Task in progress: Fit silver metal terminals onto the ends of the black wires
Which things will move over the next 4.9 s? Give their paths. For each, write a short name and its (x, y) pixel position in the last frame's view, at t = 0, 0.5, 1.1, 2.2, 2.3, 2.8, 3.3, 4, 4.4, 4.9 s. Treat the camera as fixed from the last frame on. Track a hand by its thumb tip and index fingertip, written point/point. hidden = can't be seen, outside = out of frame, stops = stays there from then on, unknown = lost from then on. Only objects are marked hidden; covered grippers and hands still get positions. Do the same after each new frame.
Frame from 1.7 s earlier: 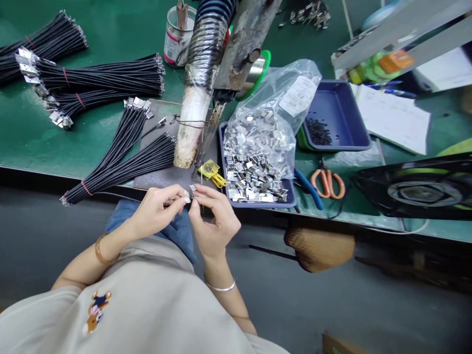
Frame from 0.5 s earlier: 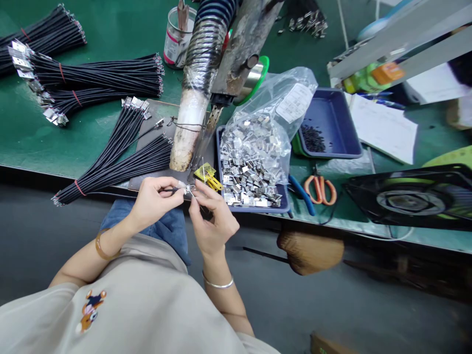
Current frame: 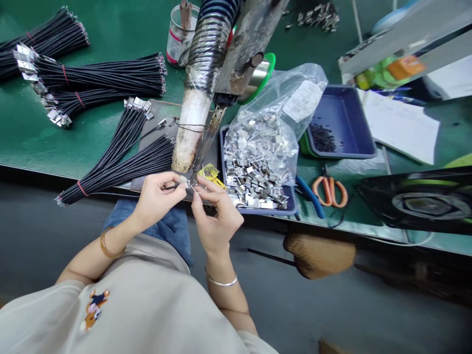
black wire: (169, 187) (170, 188) (171, 189) (171, 191) (170, 191) (170, 204) (171, 206) (167, 194) (168, 187) (168, 190)
silver metal terminal: (190, 185) (190, 186) (192, 186) (192, 187) (193, 188) (192, 201) (189, 200) (186, 192) (189, 184) (190, 187)
thin silver solder wire: hidden hidden hidden hidden hidden (201, 185) (201, 184) (204, 174) (206, 169) (206, 168)
left hand: (186, 188)/(189, 189) (187, 190)/(189, 193) (186, 191)/(188, 192) (186, 191)/(188, 191) (186, 192)/(188, 194) (185, 204)/(182, 210) (182, 206)/(172, 215) (186, 196)/(184, 200) (191, 187)/(184, 192) (188, 190)/(187, 193)
right hand: (195, 194)/(194, 196) (195, 192)/(193, 195) (193, 191)/(193, 195) (193, 195)/(193, 200) (193, 197)/(193, 202) (198, 197)/(198, 204) (190, 203)/(184, 205) (235, 205)/(242, 200) (194, 194)/(192, 197) (193, 197)/(193, 203)

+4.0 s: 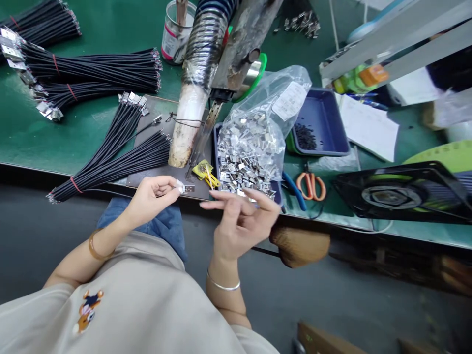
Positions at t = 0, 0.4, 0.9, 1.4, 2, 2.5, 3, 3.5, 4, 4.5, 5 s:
black wire: (164, 190) (165, 183) (164, 186) (166, 215) hidden hidden hidden hidden hidden hidden hidden
black wire: hidden hidden hidden hidden (169, 169) (173, 198) (165, 196) (165, 200) (164, 197) (167, 197) (163, 195)
silver metal terminal: (182, 188) (185, 180) (186, 182) (181, 214) hidden hidden hidden hidden hidden hidden hidden
silver metal terminal: hidden hidden hidden hidden hidden (193, 191) (185, 191) (182, 191) (181, 197) (186, 195) (186, 196)
thin silver solder wire: (200, 170) (201, 164) (202, 164) (264, 203) hidden hidden hidden hidden (197, 182) (197, 180) (195, 177)
left hand: (183, 192)/(181, 195) (187, 182)/(181, 188) (185, 185)/(183, 189) (178, 218)/(182, 221) (163, 176)/(169, 174) (177, 196)/(181, 199) (180, 197)/(180, 200) (179, 195)/(178, 201) (179, 197)/(178, 201) stops
right hand: (230, 198)/(236, 194) (190, 189)/(188, 192) (189, 193)/(190, 198) (300, 227)/(299, 226) (238, 174)/(237, 181) (197, 193)/(196, 197) (188, 195)/(186, 197) (185, 197)/(183, 199) (188, 209)/(185, 207) (190, 204)/(186, 201) (196, 198)/(192, 195)

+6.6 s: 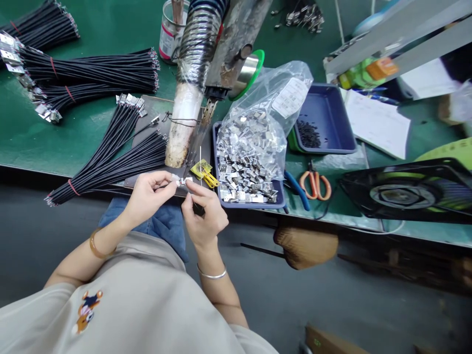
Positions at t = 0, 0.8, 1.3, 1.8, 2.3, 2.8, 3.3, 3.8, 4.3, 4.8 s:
black wire: (161, 185) (162, 189) (162, 200) (160, 204) (166, 200) (164, 187) (167, 183) (167, 183) (168, 186) (165, 191)
silver metal terminal: (182, 182) (184, 186) (183, 203) (182, 209) (189, 199) (185, 186) (187, 180) (187, 182) (187, 184) (187, 191)
left hand: (182, 187)/(181, 188) (182, 190)/(182, 194) (181, 207)/(183, 207) (182, 215)/(180, 213) (185, 205)/(185, 207) (182, 189)/(181, 196) (183, 184)/(187, 188) (184, 185)/(186, 191) (181, 189)/(182, 195) (182, 194)/(179, 201)
right hand: (188, 193)/(185, 200) (189, 193)/(188, 194) (186, 183)/(184, 189) (189, 183)/(185, 188) (195, 194)/(201, 201) (189, 194)/(188, 196) (190, 189)/(190, 192) (191, 189)/(190, 192) (190, 190)/(190, 195) (192, 196)/(190, 200)

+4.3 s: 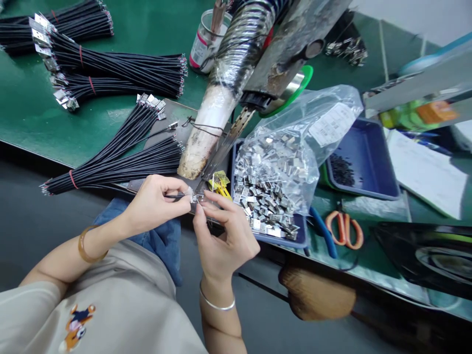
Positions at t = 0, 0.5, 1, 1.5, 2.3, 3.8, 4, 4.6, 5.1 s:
black wire: (174, 195) (170, 200) (173, 197) (171, 212) (167, 208) (172, 217) (165, 230) hidden hidden
silver metal terminal: (197, 198) (196, 206) (197, 199) (195, 216) (197, 209) (197, 224) (186, 236) hidden hidden
thin silver solder wire: (213, 184) (211, 187) (208, 191) (205, 194) (219, 193) hidden (275, 212) hidden hidden
left hand: (188, 201)/(189, 208) (189, 207)/(184, 215) (189, 203)/(188, 210) (183, 219)/(187, 225) (187, 214)/(188, 218) (183, 224)/(186, 231) (174, 233)/(182, 240) (171, 174)/(173, 176) (177, 218)/(180, 224)
right hand: (199, 204)/(198, 211) (200, 212)/(197, 216) (196, 207)/(198, 215) (202, 207)/(203, 213) (222, 221)/(214, 219) (263, 245)/(245, 237) (285, 236)/(290, 231) (241, 200)/(244, 207) (255, 209)/(259, 216)

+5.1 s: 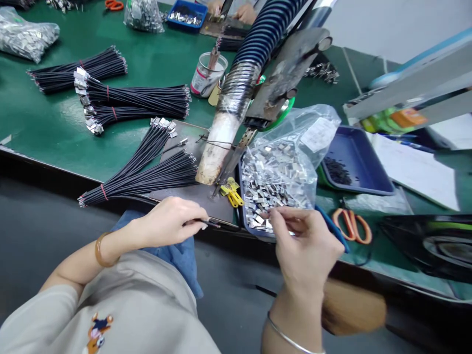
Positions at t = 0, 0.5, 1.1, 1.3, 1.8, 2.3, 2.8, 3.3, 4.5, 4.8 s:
black wire: (203, 222) (197, 218) (196, 208) (191, 207) (192, 211) (190, 213) (190, 207) (192, 204) (196, 200) (196, 202)
silver metal terminal: (266, 215) (214, 224) (215, 210) (217, 208) (215, 209) (214, 211) (216, 214) (218, 205) stops
left hand: (201, 221)/(203, 227) (214, 231)/(205, 235) (216, 214)/(207, 217) (213, 212)/(208, 214) (209, 212)/(211, 217) (210, 215)/(212, 217) (210, 210)/(208, 214) (210, 209)/(209, 214) (214, 203)/(212, 210) (212, 205)/(213, 208)
right hand: (271, 210)/(276, 216) (212, 224)/(214, 233) (216, 219)/(215, 217) (228, 213)/(225, 213) (217, 212)/(213, 214) (228, 215)/(224, 213) (221, 220)/(222, 220) (226, 216)/(228, 217) (219, 208)/(220, 210) (218, 208)/(220, 210)

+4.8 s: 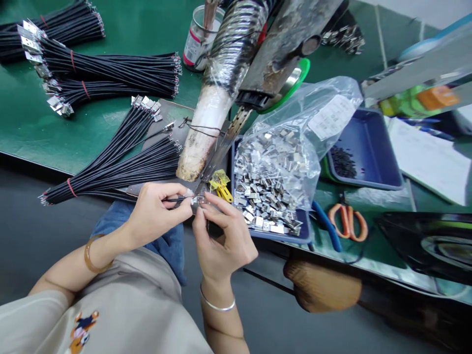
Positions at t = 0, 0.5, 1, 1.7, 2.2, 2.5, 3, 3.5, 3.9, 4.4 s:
black wire: (174, 200) (171, 209) (168, 201) (171, 203) (176, 217) (194, 223) (164, 212) (167, 210) (167, 204) (172, 193)
silver metal terminal: (198, 200) (196, 211) (196, 198) (196, 200) (198, 218) (202, 223) (196, 215) (196, 212) (197, 205) (196, 197)
thin silver solder wire: hidden hidden hidden hidden (209, 195) (206, 199) (211, 201) (221, 197) (215, 190) (236, 199)
left hand: (190, 204)/(193, 207) (189, 214)/(186, 220) (187, 206)/(192, 211) (186, 206)/(195, 210) (185, 217)/(188, 224) (185, 224)/(182, 236) (181, 225)/(179, 224) (190, 217)/(185, 222) (194, 211)/(186, 217) (194, 203)/(190, 204)
right hand: (197, 207)/(198, 211) (200, 213)/(199, 215) (196, 207)/(195, 206) (197, 209)/(199, 217) (205, 209)/(211, 217) (207, 212)/(211, 220) (194, 220)/(188, 219) (227, 219)/(220, 219) (204, 218)/(205, 219) (198, 204)/(198, 206)

